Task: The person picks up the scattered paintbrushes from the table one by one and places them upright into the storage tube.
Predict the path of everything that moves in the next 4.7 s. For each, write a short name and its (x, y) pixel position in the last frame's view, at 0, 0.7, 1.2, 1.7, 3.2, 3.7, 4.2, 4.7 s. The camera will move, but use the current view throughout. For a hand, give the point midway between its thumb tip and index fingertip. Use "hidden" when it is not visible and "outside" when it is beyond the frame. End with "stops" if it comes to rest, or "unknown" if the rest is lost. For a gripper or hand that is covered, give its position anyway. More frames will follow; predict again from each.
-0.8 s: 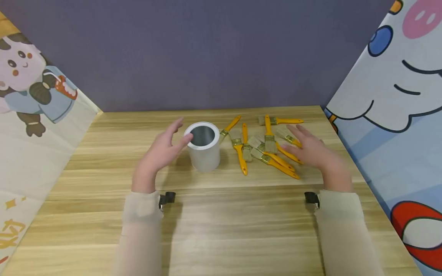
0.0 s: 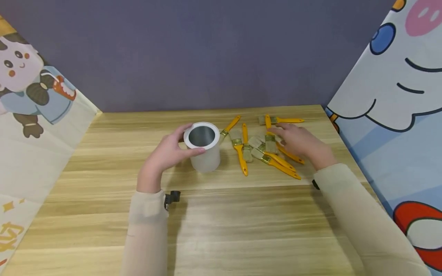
yellow-handled paintbrush: (269, 132) (271, 130) (268, 140) (270, 141) (242, 129) (218, 143) (299, 202) (299, 202)
left hand: (198, 137) (198, 137) (198, 137) (198, 137) (202, 140) (206, 143) stops
right hand: (277, 137) (273, 143) (271, 147) (270, 145) (249, 123) (226, 121) (225, 141) (267, 172)

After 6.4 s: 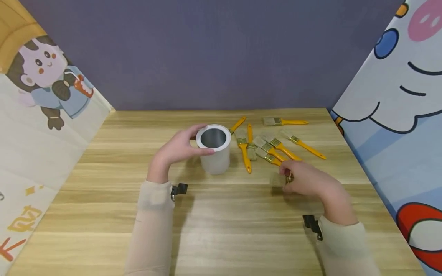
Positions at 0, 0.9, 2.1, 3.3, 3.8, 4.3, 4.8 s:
yellow-handled paintbrush: (289, 178) (256, 117) (203, 134) (217, 137) stops
right hand: (284, 186) (258, 116) (203, 136) (245, 123) (267, 134) (273, 142) (275, 141)

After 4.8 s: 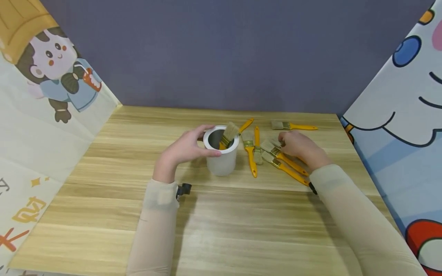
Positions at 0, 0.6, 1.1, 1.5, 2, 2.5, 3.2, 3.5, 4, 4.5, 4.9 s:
yellow-handled paintbrush: (292, 156) (291, 156) (288, 138) (266, 131) (250, 131) (244, 131) (232, 124) (228, 133) (226, 137) (226, 135) (223, 139)
right hand: (282, 145) (282, 143) (278, 125) (266, 112) (252, 117) (246, 120) (238, 112) (232, 120) (230, 128) (235, 127) (252, 121)

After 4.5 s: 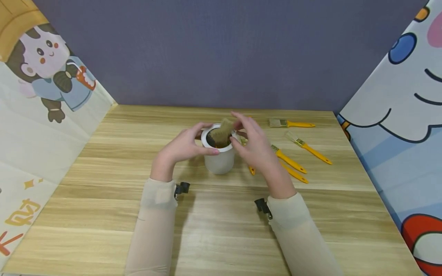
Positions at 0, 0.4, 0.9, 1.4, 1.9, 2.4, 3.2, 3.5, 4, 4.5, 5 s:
yellow-handled paintbrush: (285, 158) (285, 158) (285, 158) (285, 158) (283, 157) (282, 157) (282, 157) (282, 157) (282, 139) (277, 125) (258, 130)
right hand: (234, 125) (250, 119) (273, 119) (278, 134) (274, 146) (275, 150) (275, 151) (275, 150) (278, 127) (279, 119) (266, 122)

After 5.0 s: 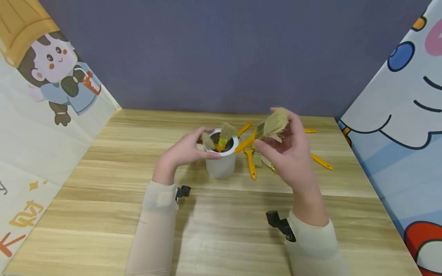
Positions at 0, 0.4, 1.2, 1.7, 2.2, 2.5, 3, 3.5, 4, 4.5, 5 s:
yellow-handled paintbrush: (258, 133) (238, 134) (223, 142) (221, 142) (217, 145) stops
right hand: (266, 126) (245, 128) (226, 139) (225, 137) (225, 136) (229, 134) (257, 126) (268, 147) (254, 148) (242, 142) (245, 134)

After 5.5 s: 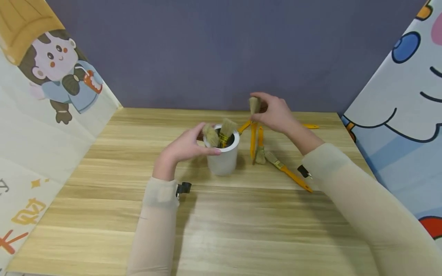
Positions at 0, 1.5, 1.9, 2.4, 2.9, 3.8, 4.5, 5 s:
white cylindrical storage tube: (222, 150) (221, 149) (220, 149) (220, 149) (221, 150) (230, 139) (224, 150) (221, 153)
yellow-handled paintbrush: (254, 126) (232, 124) (226, 134) (226, 133) (231, 134) stops
left hand: (220, 138) (219, 137) (220, 137) (219, 136) (218, 137) (228, 128) (222, 137) (219, 141)
right hand: (252, 104) (230, 110) (226, 121) (226, 124) (248, 116) (297, 118) (298, 137) (298, 141)

